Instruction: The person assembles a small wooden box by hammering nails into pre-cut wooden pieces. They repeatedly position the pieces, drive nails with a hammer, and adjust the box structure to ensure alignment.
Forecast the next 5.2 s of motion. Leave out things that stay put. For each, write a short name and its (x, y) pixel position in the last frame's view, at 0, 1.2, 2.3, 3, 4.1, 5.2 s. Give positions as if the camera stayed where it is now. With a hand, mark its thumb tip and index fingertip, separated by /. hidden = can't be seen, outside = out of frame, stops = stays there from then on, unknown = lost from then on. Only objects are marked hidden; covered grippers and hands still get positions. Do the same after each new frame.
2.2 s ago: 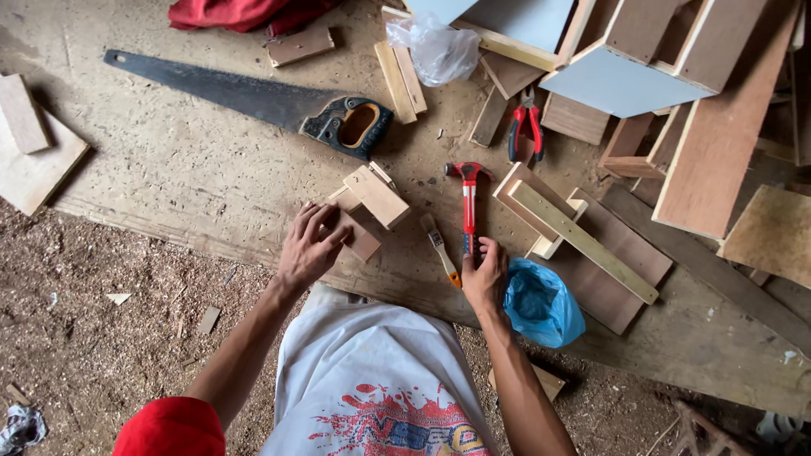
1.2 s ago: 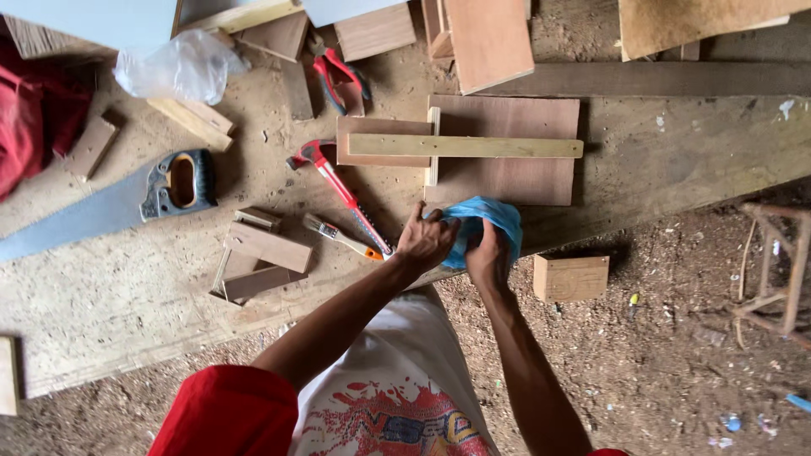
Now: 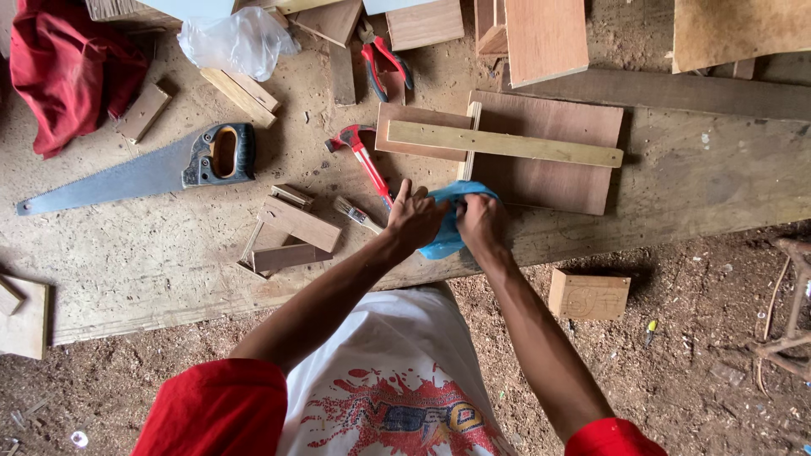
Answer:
blue plastic bag: (454, 218) (460, 228) (398, 246) stops
small wooden box assembly: (288, 234) (288, 234) (271, 231) (257, 241) (271, 250) (270, 245)
left hand: (436, 216)/(442, 206) (432, 231)/(436, 206) (260, 239)/(262, 237) (257, 255)/(234, 243) (260, 250)/(257, 240) (252, 260)/(251, 253)
right hand: (465, 205)/(462, 204) (402, 203)/(401, 192) (300, 203)/(296, 195) (247, 242)/(241, 239) (266, 242)/(255, 233) (268, 259)/(260, 235)

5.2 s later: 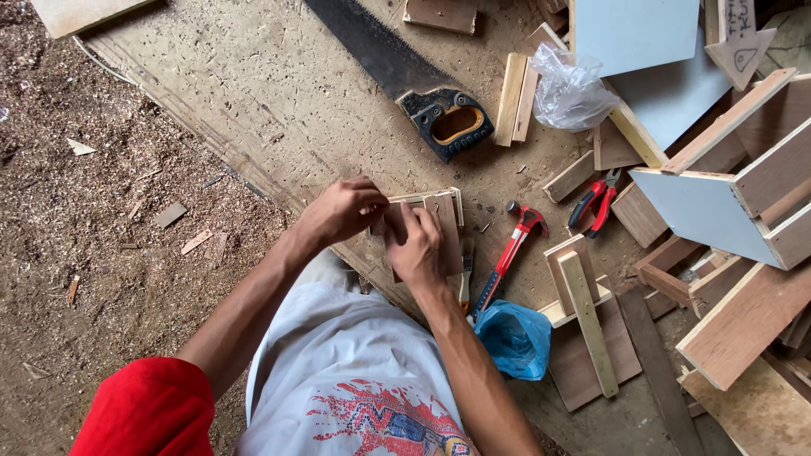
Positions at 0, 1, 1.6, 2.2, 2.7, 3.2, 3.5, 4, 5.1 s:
red claw hammer: (508, 253) (508, 253) (508, 253) (508, 253) (514, 245) (516, 239) (442, 235) (429, 237) (415, 232)
left hand: (382, 210)/(386, 204) (389, 201)/(397, 195) (391, 206)/(392, 191) (389, 205)/(396, 183) (389, 199)/(392, 179) (386, 202)/(387, 180) (389, 204)/(388, 177) (392, 204)/(393, 180) (393, 205)/(392, 199)
right hand: (389, 221)/(404, 200) (384, 220)/(405, 202) (386, 226)/(411, 197) (390, 222)/(416, 194) (495, 255)/(514, 256) (497, 252)/(510, 246) (445, 250)/(449, 234) (396, 259)/(431, 251) (386, 251)/(414, 245)

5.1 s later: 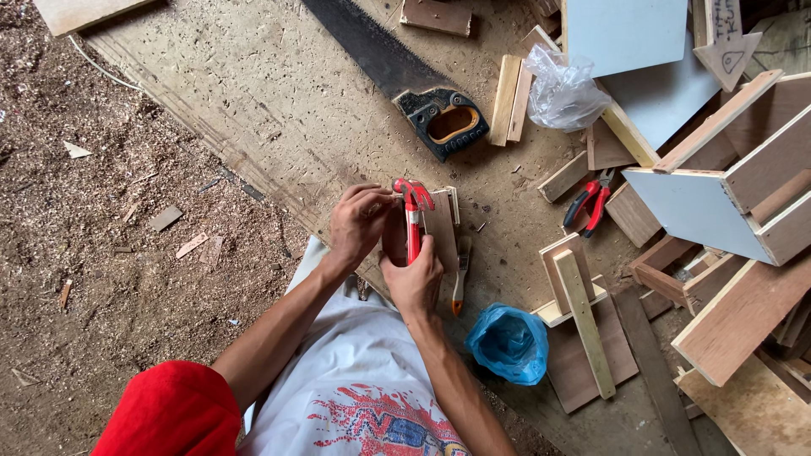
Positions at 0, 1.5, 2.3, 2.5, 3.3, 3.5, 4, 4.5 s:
red claw hammer: (413, 232) (423, 238) (420, 238) (417, 237) (438, 237) (427, 232) (420, 232) (431, 234)
right hand: (383, 251)/(411, 245) (421, 256)/(429, 244) (418, 255)/(426, 241) (418, 256)/(427, 243) (434, 255)/(441, 246) (428, 254)/(435, 237) (426, 250)/(432, 233) (431, 253)/(436, 239)

